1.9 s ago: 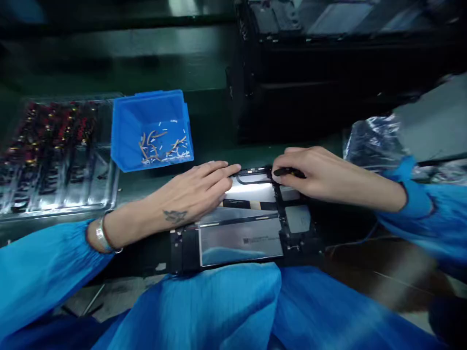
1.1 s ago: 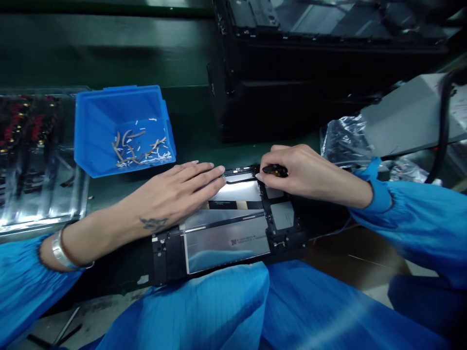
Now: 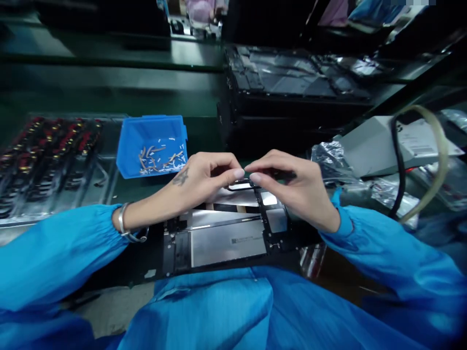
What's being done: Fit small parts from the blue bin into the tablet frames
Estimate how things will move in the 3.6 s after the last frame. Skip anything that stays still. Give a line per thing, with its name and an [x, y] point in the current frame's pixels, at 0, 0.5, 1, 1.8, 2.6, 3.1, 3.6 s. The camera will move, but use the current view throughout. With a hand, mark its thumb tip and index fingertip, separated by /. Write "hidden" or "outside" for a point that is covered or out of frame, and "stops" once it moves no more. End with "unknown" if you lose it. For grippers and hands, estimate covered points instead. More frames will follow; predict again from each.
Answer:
black tablet frame with screen: [228, 227] [228, 227] [228, 227] [228, 227] [223, 224] [221, 222] [303, 179]
black tweezers: [281, 175] [269, 173] [222, 170] [183, 162] [240, 240] [270, 257] [429, 297]
left hand: [248, 171]/[239, 182] [237, 179]/[228, 188] [174, 172]/[174, 185] [148, 180]/[157, 175] [227, 173]/[224, 181] [246, 178]/[233, 177] [268, 177]/[239, 171]
right hand: [251, 175]/[246, 176] [235, 179]/[238, 182] [197, 174]/[198, 180] [174, 165]/[177, 174] [258, 257]/[224, 222] [245, 286]/[231, 264] [360, 250]/[357, 234]

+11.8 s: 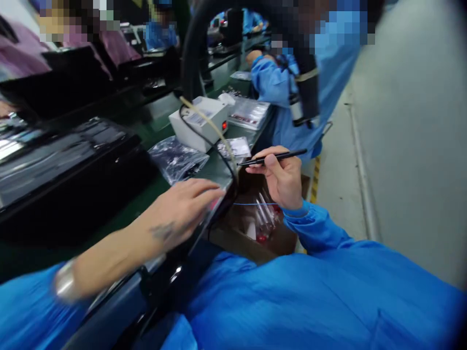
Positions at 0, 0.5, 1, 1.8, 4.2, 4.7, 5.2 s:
black tweezers: [274, 157] [322, 142] [191, 170] [60, 250] hidden outside outside
left hand: [204, 205]/[223, 198] [303, 167]/[295, 141] [43, 283]/[59, 259] [42, 315]/[69, 283] outside unknown
right hand: [266, 155]/[259, 156] [335, 138]/[321, 142] [192, 161]/[190, 164] [46, 269]/[66, 265] unknown

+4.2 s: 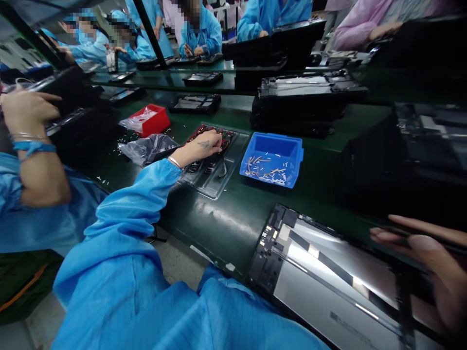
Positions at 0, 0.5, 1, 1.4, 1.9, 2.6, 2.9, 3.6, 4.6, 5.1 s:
black tweezers: hidden [398, 246] [334, 225] [331, 222] [333, 218] [333, 217] [339, 212] [347, 212] [423, 215] [429, 241]
thin black flex cable: hidden [224, 152] [302, 193] [295, 201] [298, 194] [310, 189] [306, 191] [316, 197] [354, 199] [316, 230]
left hand: [218, 149]/[218, 148] [227, 142]/[227, 141] [300, 273]/[307, 267] [297, 216]/[296, 215] [296, 203]/[285, 207] [316, 210]/[296, 214] [269, 148]/[266, 150] [310, 188]/[311, 183] [343, 190]/[340, 192] [299, 170]/[296, 176]

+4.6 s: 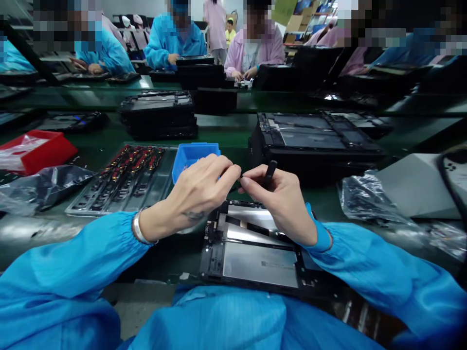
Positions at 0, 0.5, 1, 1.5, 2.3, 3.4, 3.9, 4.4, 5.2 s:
black tweezers: [268, 176] [271, 189] [273, 185] [275, 175] [276, 183] [306, 215] [304, 214] [305, 212] [304, 218]
thin black flex cable: [241, 178] [229, 208] [233, 201] [239, 188] [245, 178] [274, 215] stops
left hand: [232, 174]/[234, 176] [205, 168]/[207, 173] [203, 178]/[204, 184] [222, 186]/[221, 177] [248, 174]/[240, 195] [250, 218]/[257, 211] [249, 217]/[257, 215] [248, 216]/[255, 215] [247, 215]/[264, 212]
right hand: [239, 180]/[241, 185] [241, 191]/[241, 196] [244, 188]/[245, 192] [248, 177]/[250, 184] [245, 185]/[250, 191] [291, 215]/[293, 222] [289, 215]/[293, 222] [288, 214]/[292, 220] [292, 215]/[295, 221]

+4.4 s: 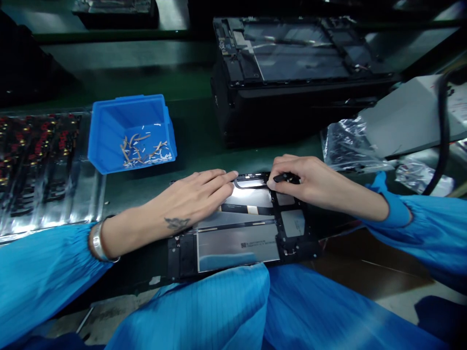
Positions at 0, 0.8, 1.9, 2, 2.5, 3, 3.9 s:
black tablet frame with screen: [241, 225] [241, 225] [236, 221] [235, 222] [250, 210] [354, 165] [373, 162]
black tweezers: [286, 178] [284, 183] [288, 315] [281, 307] [330, 268] outside hidden
left hand: [220, 196]/[229, 192] [218, 196]/[238, 187] [249, 169]/[240, 176] [248, 167]/[235, 177] [258, 167]/[262, 146] [263, 186]/[233, 201] [256, 177]/[232, 181]
right hand: [267, 183]/[272, 189] [271, 182]/[275, 189] outside/[230, 290] outside/[233, 264] [281, 264]/[265, 272] [441, 191]/[433, 182] [456, 206]/outside

